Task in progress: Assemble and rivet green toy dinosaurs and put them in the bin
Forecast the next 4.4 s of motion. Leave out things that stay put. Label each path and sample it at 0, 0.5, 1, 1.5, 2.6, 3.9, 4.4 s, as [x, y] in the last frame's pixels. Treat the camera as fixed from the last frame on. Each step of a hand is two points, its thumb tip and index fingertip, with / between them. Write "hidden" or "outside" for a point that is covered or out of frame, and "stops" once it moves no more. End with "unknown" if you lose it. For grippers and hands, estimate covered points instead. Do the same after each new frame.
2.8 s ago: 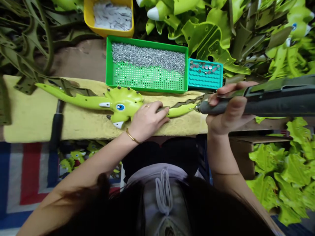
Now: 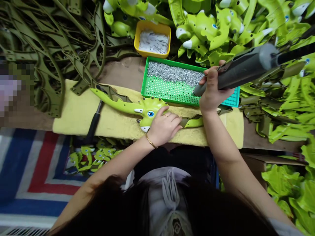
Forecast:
gray electric screwdriver: [239, 69] [273, 96] [244, 107] [241, 65] [242, 134] [234, 68] [206, 88]
assembled green dinosaur toy bow: [154, 111] [154, 111] [154, 112] [154, 113] [163, 114] stops
left hand: [182, 126]/[181, 121] [182, 125]/[181, 121] [181, 124]/[181, 121] [142, 119]/[134, 117] [158, 123]/[148, 120] stops
right hand: [213, 72]/[216, 71] [244, 94]/[248, 79] [210, 108]/[217, 92] [213, 70]/[221, 59] [203, 137]/[211, 114] [210, 73]/[211, 57] [173, 101]/[179, 82]

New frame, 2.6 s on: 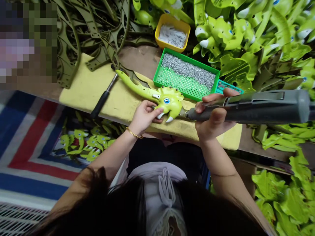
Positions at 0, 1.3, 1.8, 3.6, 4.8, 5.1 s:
gray electric screwdriver: [251, 108] [248, 59] [223, 72] [212, 73] [191, 57] [206, 40]
left hand: [165, 109]/[155, 106] [165, 109]/[155, 107] [164, 108]/[155, 107] [165, 119]/[159, 107] stops
right hand: [214, 112]/[224, 94] [228, 60]/[229, 50] [189, 82]/[197, 67] [171, 85]/[177, 67] [155, 76]/[163, 62] unknown

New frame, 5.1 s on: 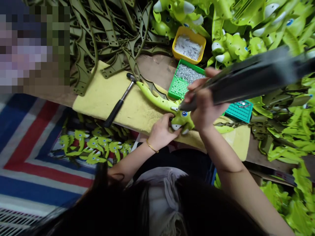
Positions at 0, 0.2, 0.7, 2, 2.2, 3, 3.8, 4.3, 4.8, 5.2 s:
gray electric screwdriver: [239, 67] [246, 57] [249, 60] [233, 59] [231, 59] [174, 35] [276, 47] [266, 45] stops
assembled green dinosaur toy bow: [186, 117] [187, 114] [187, 115] [186, 119] [187, 118] [176, 124] [191, 126] [70, 127] [83, 126] [79, 109]
left hand: [179, 129]/[174, 118] [180, 129]/[174, 119] [179, 129]/[176, 118] [149, 99]/[135, 98] [147, 92]/[137, 88] [158, 99]/[151, 98] [173, 123]/[178, 113] [61, 150]/[50, 146] [80, 153]/[83, 148] [77, 138]/[91, 139]

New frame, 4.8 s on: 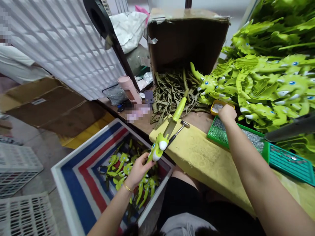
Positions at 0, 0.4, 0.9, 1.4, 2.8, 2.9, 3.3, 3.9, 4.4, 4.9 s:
assembled green dinosaur toy bow: [160, 145] [165, 135] [172, 130] [152, 140] [152, 164] [160, 160] [169, 158] [144, 156] [141, 183] [141, 176]
black-handled hammer: [176, 134] [176, 134] [176, 134] [175, 137] [203, 142] [199, 144] [192, 149] [220, 149] [213, 151] [194, 145]
small white plastic piece: hidden [203, 113] [176, 139] hidden hidden hidden hidden hidden hidden hidden
left hand: [156, 160]/[154, 160] [164, 149]/[162, 154] [172, 147]/[169, 150] [149, 156]/[148, 160] [153, 175]/[143, 174] [159, 174]/[148, 173] [164, 173]/[156, 170] [141, 172]/[129, 169] [143, 188]/[140, 189] [151, 165]/[149, 166]
right hand: [222, 110]/[223, 109] [204, 115]/[204, 114] [177, 141]/[176, 140] [166, 141]/[169, 143] [206, 153]/[204, 143] [205, 159]/[201, 147] [202, 170]/[195, 157] [223, 174]/[226, 158] [217, 167]/[219, 156] unknown

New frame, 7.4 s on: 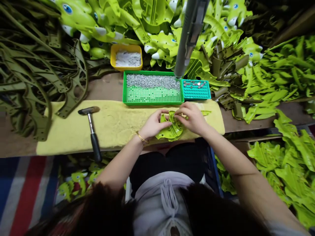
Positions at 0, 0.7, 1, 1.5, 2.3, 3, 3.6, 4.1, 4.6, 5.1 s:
green dinosaur half shell: [173, 127] [173, 122] [171, 123] [174, 128] [166, 119] [168, 120] [172, 120] [175, 119] [170, 119] [170, 121]
olive plastic bow limb: hidden hidden hidden hidden hidden hidden [119, 136] [130, 124] [127, 124] [127, 122]
left hand: [173, 124]/[169, 113] [170, 122]/[168, 111] [171, 121]/[168, 111] [170, 124]/[170, 120] [150, 145]/[153, 141] unknown
right hand: [177, 112]/[177, 112] [185, 88]/[184, 88] [174, 118]/[172, 117] [183, 131]/[178, 121] [174, 126]/[174, 124] [175, 118]/[175, 116] [175, 120]/[176, 118] [181, 114]/[178, 114] [170, 119]/[168, 115] [170, 119]/[168, 115]

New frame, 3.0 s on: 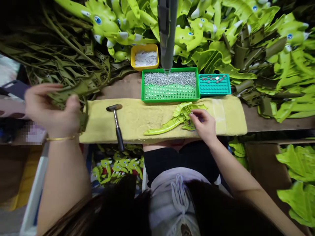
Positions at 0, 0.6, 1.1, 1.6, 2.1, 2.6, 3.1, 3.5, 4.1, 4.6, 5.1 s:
green dinosaur half shell: [184, 117] [187, 117] [190, 116] [185, 116] [185, 118] [188, 118] [187, 118] [188, 115] [190, 114] stops
olive plastic bow limb: hidden [139, 130] [148, 120] [145, 120] [146, 118] [154, 113] [153, 117] [150, 118] [150, 118] [149, 120] [149, 120]
right hand: [190, 115]/[191, 113] [191, 117]/[191, 115] [197, 111]/[194, 111] [185, 116]/[183, 112] [185, 116]/[183, 112] [188, 116]/[186, 111] [187, 117]/[184, 112] [186, 121]/[185, 113] [186, 122]/[184, 119] [189, 124]/[187, 123] [190, 126]/[191, 124]

